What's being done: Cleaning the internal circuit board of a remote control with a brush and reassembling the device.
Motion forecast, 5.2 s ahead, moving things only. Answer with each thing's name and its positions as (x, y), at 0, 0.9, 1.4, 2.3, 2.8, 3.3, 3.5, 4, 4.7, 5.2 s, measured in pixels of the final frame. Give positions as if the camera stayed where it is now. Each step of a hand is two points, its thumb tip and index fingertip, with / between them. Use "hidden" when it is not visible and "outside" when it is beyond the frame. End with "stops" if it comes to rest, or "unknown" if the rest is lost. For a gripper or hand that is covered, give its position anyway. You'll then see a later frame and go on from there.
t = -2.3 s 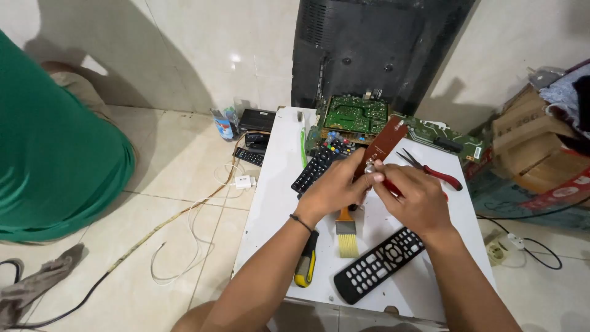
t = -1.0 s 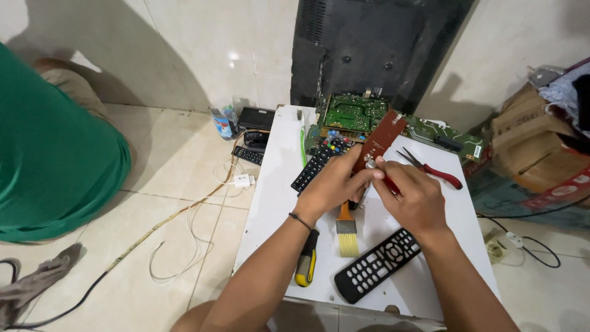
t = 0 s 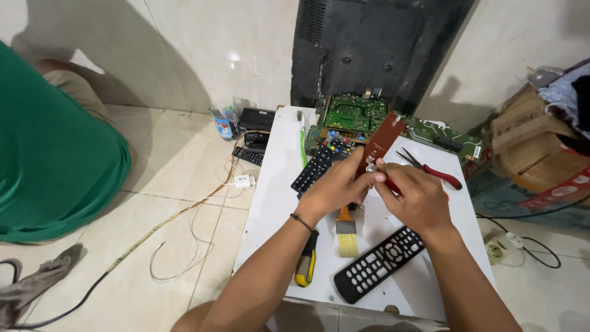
long brown and green remote circuit board: (376, 148) (375, 149) (374, 150) (374, 148) (373, 147) (380, 146) (378, 146) (356, 140) (337, 128) (346, 138)
red utility knife: (392, 185) (390, 185) (389, 186) (401, 182) outside outside (539, 167) (522, 210) (504, 210) (504, 210)
orange-handled paintbrush: (346, 225) (346, 225) (346, 225) (346, 225) (346, 225) (346, 225) (346, 225) (346, 225) (353, 198) (388, 163)
left hand: (381, 175)/(374, 170) (380, 173)/(372, 170) (381, 175)/(373, 171) (378, 179)/(373, 162) (379, 164)/(373, 160) (388, 173)/(379, 149) (378, 158)/(382, 153) (344, 136)/(361, 153) (330, 132)/(345, 126) (346, 129)/(345, 136)
right hand: (376, 173)/(383, 172) (375, 171)/(382, 169) (374, 175)/(382, 172) (376, 174)/(379, 169) (372, 167)/(382, 166) (376, 170)/(388, 170) (389, 166)/(393, 161) (399, 163)/(403, 160) (351, 204)/(354, 174) (388, 163)/(396, 152)

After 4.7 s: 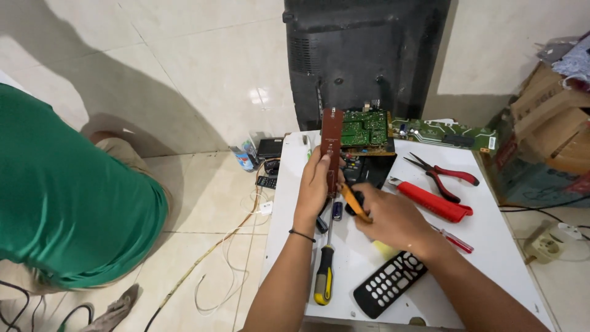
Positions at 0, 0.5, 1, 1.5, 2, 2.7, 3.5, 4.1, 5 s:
long brown and green remote circuit board: (330, 150) (341, 158) (347, 165) (354, 166) (352, 165) (350, 167) (339, 161) (343, 157) (346, 157)
orange-handled paintbrush: (361, 214) (382, 176) (363, 201) (388, 173) (386, 168) (383, 177) (403, 163) (410, 161) (412, 162)
left hand: (323, 156)/(338, 147) (336, 150)/(342, 156) (324, 153)/(353, 166) (336, 157)/(357, 180) (332, 154)/(356, 172) (337, 154)/(355, 179) (335, 171)/(346, 159) (344, 177)/(349, 154) (342, 167)/(351, 160)
right hand: (359, 219)/(359, 190) (381, 175)/(389, 164) (363, 200)/(357, 195) (382, 176)/(375, 172) (382, 170)/(375, 163) (377, 180)/(370, 174) (407, 168)/(409, 154) (412, 165)/(412, 152) (414, 166)/(417, 153)

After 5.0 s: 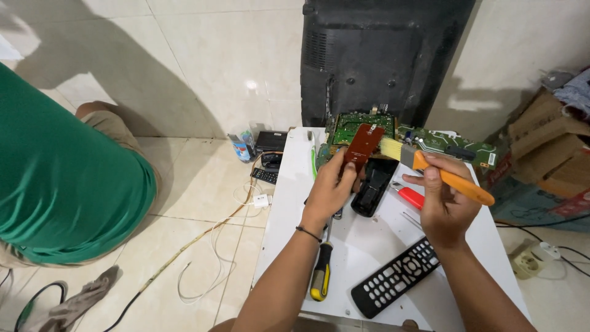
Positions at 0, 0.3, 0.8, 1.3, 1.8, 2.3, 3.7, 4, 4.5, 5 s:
long brown and green remote circuit board: (358, 155) (353, 153) (351, 154) (349, 153) (359, 154) (351, 162) (346, 156) (341, 155) (330, 152) (322, 146)
orange-handled paintbrush: (428, 166) (427, 164) (414, 167) (415, 165) (399, 174) (414, 165) (382, 192) (384, 183) (389, 181) (381, 185)
left hand: (353, 165)/(363, 159) (354, 172)/(361, 151) (361, 164)/(362, 154) (365, 167)/(357, 154) (352, 162)/(367, 145) (363, 168)/(363, 152) (346, 148)/(344, 151) (332, 148)/(352, 144) (315, 143)/(342, 138) (321, 147)/(327, 129)
right hand: (429, 170)/(433, 157) (425, 172)/(435, 160) (414, 174)/(412, 161) (408, 168)/(409, 158) (396, 176)/(394, 162) (416, 168)/(410, 159) (373, 196)/(366, 189) (381, 188)/(376, 176) (386, 185)/(384, 179) (373, 190)/(368, 181)

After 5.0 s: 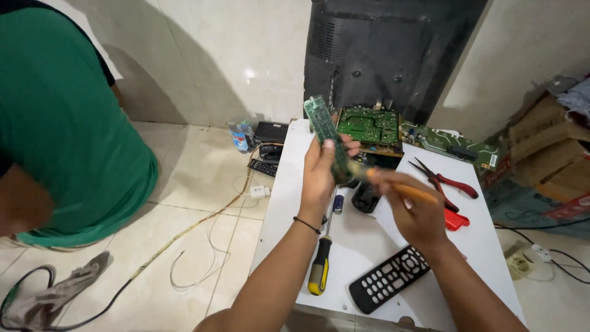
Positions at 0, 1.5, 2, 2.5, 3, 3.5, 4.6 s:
long brown and green remote circuit board: (328, 138) (330, 144) (326, 140) (326, 145) (333, 156) (350, 181) (357, 217)
red utility knife: (454, 219) (454, 219) (454, 219) (454, 219) (454, 219) (411, 197) (410, 184)
orange-handled paintbrush: (385, 181) (387, 179) (412, 182) (380, 207) (388, 218) stops
left hand: (327, 139)/(335, 122) (334, 143)/(337, 125) (326, 139)/(329, 127) (326, 141)/(324, 128) (339, 155)/(320, 135) (352, 169)/(344, 154) (366, 192)/(364, 178)
right hand: (378, 186)/(374, 177) (379, 181)/(377, 174) (418, 163)/(403, 181) (374, 190)/(382, 178) (345, 221)/(345, 208) (406, 199)/(408, 184) (407, 187)/(415, 169)

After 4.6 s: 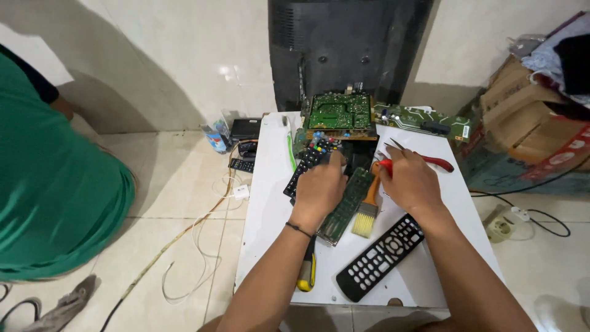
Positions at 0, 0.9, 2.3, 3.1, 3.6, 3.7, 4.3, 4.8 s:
red utility knife: (385, 166) (393, 188) stops
orange-handled paintbrush: (369, 203) (369, 203) (365, 197) (380, 128) (358, 170) (371, 145) (355, 179) (360, 167)
black remote back casing: (360, 157) (375, 158) (311, 126) (306, 134) (328, 139) (324, 144) (324, 141) (328, 138)
left hand: (343, 180)/(340, 166) (350, 156)/(343, 149) (284, 130)/(323, 146) (292, 132)/(325, 140) (307, 133)/(327, 142) (305, 135)/(336, 144) (317, 127)/(335, 135) (303, 133)/(334, 139)
right hand: (384, 169)/(390, 150) (378, 166)/(374, 143) (377, 192)/(366, 185) (409, 139)/(405, 128) (374, 161)/(363, 163) (381, 157)/(375, 152) (375, 170)/(362, 174) (376, 159)/(364, 160)

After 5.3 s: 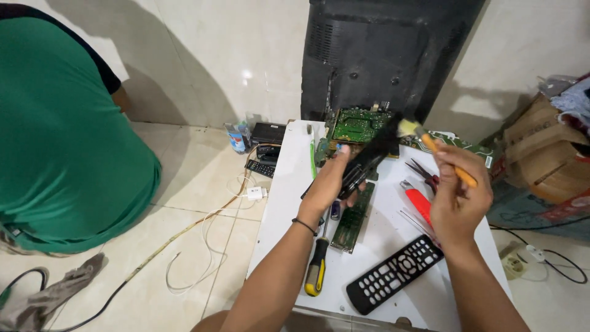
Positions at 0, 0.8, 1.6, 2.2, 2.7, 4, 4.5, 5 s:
orange-handled paintbrush: (433, 148) (440, 150) (410, 177) (388, 178) (379, 191) (421, 156) (409, 170) (412, 164)
black remote back casing: (371, 156) (372, 162) (376, 142) (362, 135) (361, 143) (373, 148) (378, 138) (376, 146)
left hand: (345, 146)/(367, 171) (352, 151)/(362, 184) (355, 158)/(361, 154) (349, 147)/(355, 141) (342, 139)/(359, 146) (364, 159)/(370, 163) (357, 163)/(362, 147) (364, 178)/(350, 135)
right hand: (443, 161)/(441, 154) (467, 164)/(465, 151) (446, 167)/(433, 161) (407, 181)/(400, 176) (410, 187)/(392, 188) (441, 170)/(441, 160) (451, 168)/(438, 160) (435, 170)/(432, 159)

